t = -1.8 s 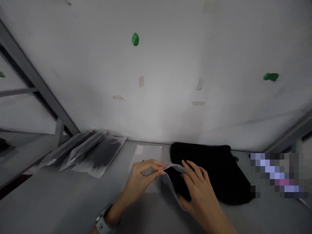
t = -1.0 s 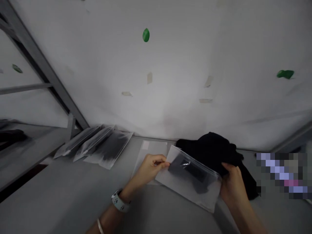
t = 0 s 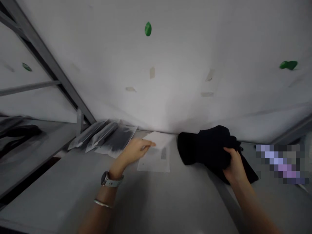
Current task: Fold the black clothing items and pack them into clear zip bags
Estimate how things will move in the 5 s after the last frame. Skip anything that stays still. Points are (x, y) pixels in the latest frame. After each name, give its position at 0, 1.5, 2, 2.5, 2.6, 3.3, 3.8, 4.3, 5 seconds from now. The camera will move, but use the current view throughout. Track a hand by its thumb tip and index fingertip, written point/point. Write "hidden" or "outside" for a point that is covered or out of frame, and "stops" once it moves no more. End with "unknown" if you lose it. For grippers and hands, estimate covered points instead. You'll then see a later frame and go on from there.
clear zip bag: (157, 143) (160, 168) stops
dark garment with yellow logo: (215, 148) (177, 159) (184, 155) (184, 153) (184, 153) (189, 155) (190, 150) (194, 149) (191, 166)
left hand: (147, 145)/(155, 145) (176, 155)/(176, 148) (162, 145)/(163, 144) (158, 143)/(156, 137) (157, 143)/(154, 136) (158, 148)/(160, 148) (153, 138)/(155, 138) (149, 137)/(148, 137) (180, 188)/(195, 182)
right hand: (223, 146)/(222, 140) (180, 172)/(181, 151) (217, 149)/(222, 143) (194, 159)/(195, 147) (200, 154)/(202, 145) (213, 142)/(216, 138) (221, 138)/(226, 137) (242, 134)/(244, 134) (225, 136)/(229, 123)

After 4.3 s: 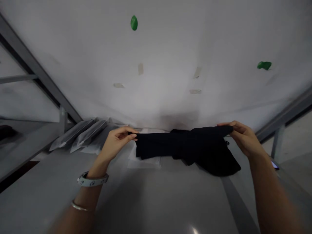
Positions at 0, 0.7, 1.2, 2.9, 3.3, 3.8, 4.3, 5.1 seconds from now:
dark garment with yellow logo: (183, 144) (180, 162) (176, 165) (232, 153) (209, 150) stops
clear zip bag: (100, 141) (100, 141) (100, 141) (100, 141) (100, 141) (100, 141) (102, 136) (151, 142)
black garment: (100, 140) (100, 140) (100, 140) (100, 140) (100, 140) (100, 140) (101, 136) (149, 142)
left hand: (137, 134)/(136, 134) (166, 182)/(180, 174) (178, 141)/(182, 141) (173, 119)/(172, 120) (170, 133)/(173, 128) (170, 147)/(172, 138) (117, 141)/(118, 136) (153, 147)/(156, 148)
right hand: (225, 129)/(227, 129) (209, 131)/(214, 118) (188, 145)/(191, 124) (265, 115)/(264, 114) (210, 134)/(209, 127) (186, 151)/(185, 140) (186, 151)/(186, 140) (171, 157)/(175, 140)

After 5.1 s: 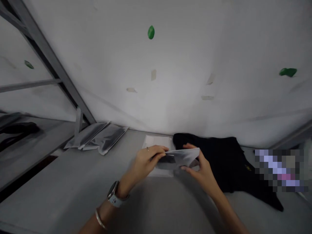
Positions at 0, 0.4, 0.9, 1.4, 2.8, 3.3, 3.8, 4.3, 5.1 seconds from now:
clear zip bag: (178, 158) (182, 156) (182, 158) (172, 156) (177, 171) (175, 171) (149, 135) (157, 154) (157, 153)
black garment: (176, 159) (180, 153) (180, 158) (172, 155) (182, 172) (186, 162) (216, 144) (208, 150) (200, 152)
left hand: (164, 153)/(167, 154) (158, 143)/(156, 143) (163, 149)/(166, 149) (156, 143)/(158, 144) (168, 154)/(174, 156) (162, 151)/(164, 155) (130, 135)/(132, 136) (174, 167)/(171, 163) (173, 159)/(174, 146)
right hand: (181, 164)/(185, 146) (189, 159)/(190, 152) (182, 157)/(181, 147) (181, 148)/(180, 149) (179, 176)/(179, 156) (187, 168)/(185, 158) (215, 145)/(216, 139) (205, 148)/(209, 143) (195, 151)/(197, 148)

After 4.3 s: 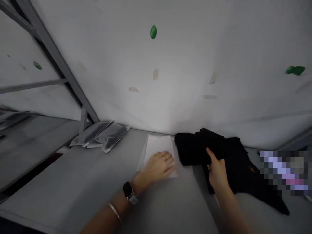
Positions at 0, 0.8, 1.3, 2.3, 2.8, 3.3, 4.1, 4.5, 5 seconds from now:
clear zip bag: (159, 153) (158, 152) (154, 146) stops
black garment: (210, 150) (201, 152) (197, 153) (188, 161) (209, 169) (206, 192) (177, 174) (198, 165) (222, 156)
left hand: (176, 167)/(173, 162) (175, 159)/(176, 146) (171, 155)/(172, 145) (165, 158)/(174, 147) (178, 174)/(179, 145) (184, 190)/(192, 166) (153, 160)/(150, 158) (157, 143)/(152, 147) (189, 130)/(186, 129)
right hand: (207, 148)/(211, 143) (197, 151)/(199, 148) (194, 151)/(195, 148) (199, 160)/(197, 157) (229, 154)/(226, 147) (220, 161)/(209, 168) (203, 157)/(205, 157) (245, 150)/(243, 148) (253, 130)/(254, 130)

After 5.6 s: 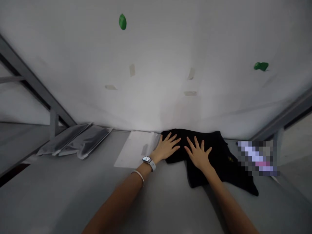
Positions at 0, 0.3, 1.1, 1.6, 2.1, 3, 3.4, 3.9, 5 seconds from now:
clear zip bag: (92, 141) (92, 141) (112, 133) (160, 156) (159, 155) (165, 158) (162, 160) (160, 151) (163, 168)
black garment: (93, 140) (93, 140) (115, 130) (160, 156) (159, 155) (165, 158) (162, 160) (161, 152) (169, 172)
left hand: (180, 147)/(182, 139) (153, 137)/(157, 128) (114, 136)/(118, 127) (153, 163)/(155, 151) (149, 156)/(150, 151) (152, 157)/(153, 158) (155, 161)/(157, 163) (140, 145)/(140, 146) (161, 179)/(166, 163)
right hand: (186, 148)/(187, 138) (186, 148)/(188, 138) (180, 150)/(184, 137) (174, 159)/(173, 158) (177, 156)/(173, 153) (174, 161)/(170, 156) (170, 164)/(168, 164) (183, 151)/(183, 151) (166, 170)/(164, 158)

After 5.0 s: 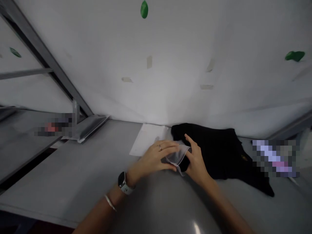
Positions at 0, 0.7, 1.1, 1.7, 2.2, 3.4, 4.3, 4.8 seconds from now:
clear zip bag: (177, 157) (168, 149) (147, 132) (147, 138) (152, 132) stops
black garment: (183, 161) (195, 167) (185, 162) (177, 158) (178, 153) (170, 173) (178, 174) (194, 145)
left hand: (176, 167)/(181, 152) (152, 147)/(168, 141) (132, 136)/(144, 125) (153, 157)/(158, 143) (163, 142)/(168, 139) (149, 144)/(157, 131) (138, 144)/(147, 134) (139, 112)/(142, 110)
right hand: (179, 159)/(178, 149) (196, 154)/(186, 152) unknown

